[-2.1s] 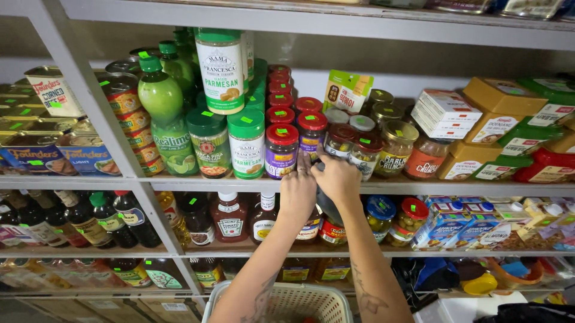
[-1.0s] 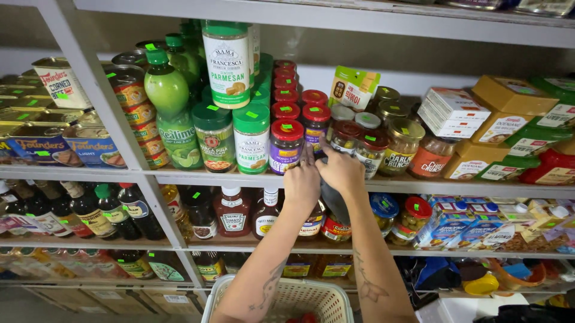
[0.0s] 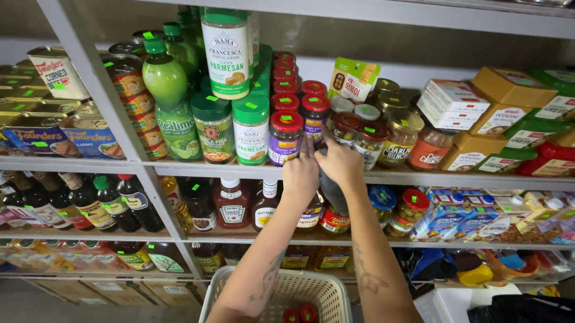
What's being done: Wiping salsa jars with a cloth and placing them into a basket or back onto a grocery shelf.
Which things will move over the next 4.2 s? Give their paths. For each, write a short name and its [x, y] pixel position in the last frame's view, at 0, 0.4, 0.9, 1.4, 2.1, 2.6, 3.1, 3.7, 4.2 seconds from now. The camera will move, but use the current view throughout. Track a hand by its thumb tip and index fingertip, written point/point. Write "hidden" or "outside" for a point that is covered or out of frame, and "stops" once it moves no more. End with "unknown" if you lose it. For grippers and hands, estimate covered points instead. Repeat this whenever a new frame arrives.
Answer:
dark grey cloth: [332, 190] [334, 190] [354, 136] [348, 113] [348, 114] [349, 117] [349, 126] [295, 309] outside
left hand: [310, 163]/[308, 145] [310, 167]/[311, 160] [309, 107]/[316, 84] [318, 108]/[313, 79] [306, 101]/[298, 82] [311, 98]/[304, 82] [334, 105]/[330, 75] [282, 295]/[284, 287] outside
right hand: [319, 153]/[323, 133] [316, 152]/[322, 143] [345, 94]/[340, 88] [318, 95]/[319, 86] [327, 97]/[327, 90] [327, 98]/[327, 91] [350, 95]/[344, 77] [299, 292]/[300, 278] [292, 318]/[295, 310]

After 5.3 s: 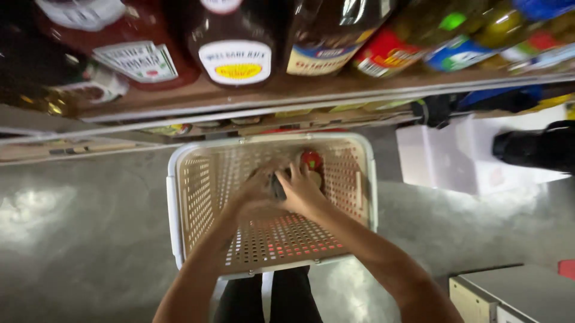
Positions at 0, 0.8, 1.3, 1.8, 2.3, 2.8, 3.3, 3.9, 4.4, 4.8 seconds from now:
dark grey cloth: [281, 184] [313, 190] [292, 167] [311, 162] [325, 193] [316, 179] [311, 195] [300, 186] [310, 206] [251, 235]
red-lidded jar with purple label: hidden [279, 183] [266, 216] [276, 175] [283, 172] [275, 194] [264, 192] [264, 190] [267, 192] [246, 173]
left hand: [281, 202]/[280, 166] [298, 214]/[280, 162] [243, 211]/[260, 151] [262, 167]/[257, 116] [267, 176]/[250, 105] [260, 180]/[258, 129] [231, 169]/[248, 117] [239, 167]/[245, 123] [225, 178]/[232, 119] [241, 155]/[247, 117]
right hand: [282, 185]/[278, 172] [271, 154]/[294, 104] [299, 131]/[310, 64] [333, 172]/[299, 39] [337, 117]/[301, 123] [304, 143]/[291, 68] [310, 122]/[295, 113] [316, 162]/[313, 63] [318, 129]/[292, 122] [262, 243]/[297, 103]

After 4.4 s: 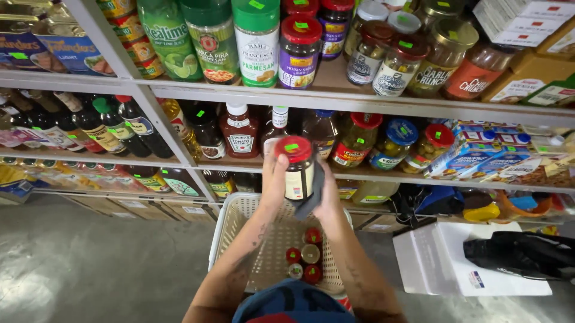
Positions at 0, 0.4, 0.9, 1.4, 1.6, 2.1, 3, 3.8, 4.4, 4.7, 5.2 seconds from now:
dark grey cloth: [312, 193] [294, 160] [312, 160] [313, 162] [307, 131] [310, 171] [311, 171] [313, 180] [316, 201] [306, 164] [313, 165]
red-lidded jar with purple label: [296, 168] [286, 165] [297, 169] [291, 156] [296, 167] [287, 159] [291, 165] [299, 171] [298, 164] [290, 162] [284, 156]
left hand: [284, 154]/[285, 142] [288, 152]/[289, 145] [292, 148]/[288, 143] [291, 143]/[285, 135] [289, 146]/[295, 143] [264, 136]/[290, 144] [270, 147]/[284, 141] [286, 157]/[294, 151] [283, 148]/[292, 136] [306, 154]/[295, 140] [256, 140]/[283, 142]
right hand: [317, 152]/[307, 153] [298, 158]/[310, 126] [314, 152]/[303, 147] [289, 169]/[294, 138] [311, 136]/[309, 120] [318, 167]/[313, 160] [308, 141]/[301, 143] [310, 137]/[301, 128] [328, 155]/[311, 150] [296, 170]/[313, 141] [304, 175]/[321, 150]

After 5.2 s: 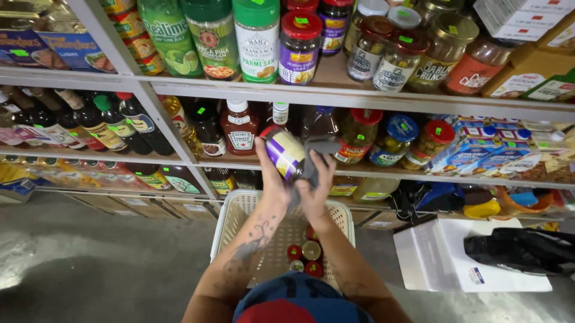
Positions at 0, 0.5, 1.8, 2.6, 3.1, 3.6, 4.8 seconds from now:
dark grey cloth: [314, 163] [317, 184] [313, 147] [305, 199] [300, 183] [309, 181] [347, 170]
red-lidded jar with purple label: [285, 154] [297, 168] [290, 152] [290, 159] [288, 158] [297, 150] [348, 122]
left hand: [257, 138]/[285, 140] [318, 185]/[297, 148] [302, 148]/[290, 134] [274, 143]/[283, 133] [291, 148]/[289, 141] [286, 147]/[282, 127] [362, 156]/[339, 74]
right hand: [305, 173]/[322, 148] [303, 144]/[293, 135] [303, 158]/[314, 135] [313, 149]/[303, 145] [306, 142]/[301, 115] [326, 153]/[323, 150] [322, 151]/[353, 120]

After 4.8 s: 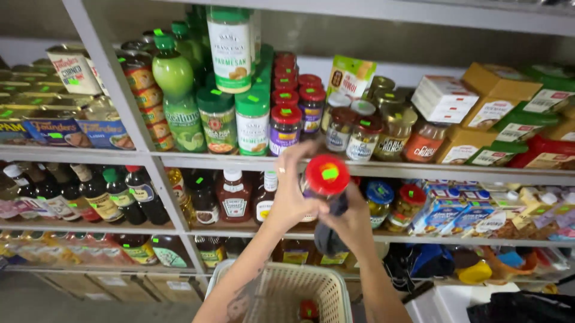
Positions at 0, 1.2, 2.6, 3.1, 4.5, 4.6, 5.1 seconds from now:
dark grey cloth: [329, 224] [333, 183] stops
red-lidded jar with purple label: [325, 184] [317, 130] [314, 120] [313, 118] [314, 113] stops
red-lidded jar with purple label: [311, 109] [311, 109] [312, 97] [311, 94] [314, 89] stops
left hand: [337, 209]/[314, 149] [313, 165]/[301, 141] [315, 153]/[310, 134] [312, 153]/[306, 135] [314, 150]/[309, 153] [316, 149]/[309, 151] [316, 146]/[310, 149]
right hand: [307, 209]/[330, 183] [318, 147]/[334, 144] [322, 148]/[320, 130] [321, 150]/[318, 134] [321, 146]/[320, 129] stops

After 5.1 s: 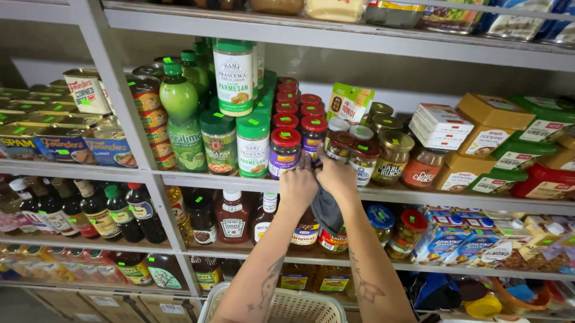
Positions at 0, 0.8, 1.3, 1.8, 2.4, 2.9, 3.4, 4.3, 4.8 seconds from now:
dark grey cloth: [327, 208] [312, 251] outside outside outside [274, 321] [297, 294] [317, 271] [300, 289]
red-lidded jar with purple label: [314, 137] hidden hidden hidden hidden [309, 156] stops
red-lidded jar with purple label: hidden outside outside outside outside [274, 318] [289, 281] [293, 261] [293, 255]
left hand: [314, 171]/[308, 173] [319, 266]/[307, 237] outside outside outside/[269, 322] outside/[272, 292] [283, 279]/[286, 261] [292, 252]/[291, 245] [303, 244]/[290, 232]
right hand: [318, 168]/[318, 153] [317, 229]/[316, 224] outside outside/[311, 315] outside/[268, 322] [268, 292]/[276, 278] [305, 301]/[314, 267] [292, 278]/[309, 245] [309, 261]/[310, 252]

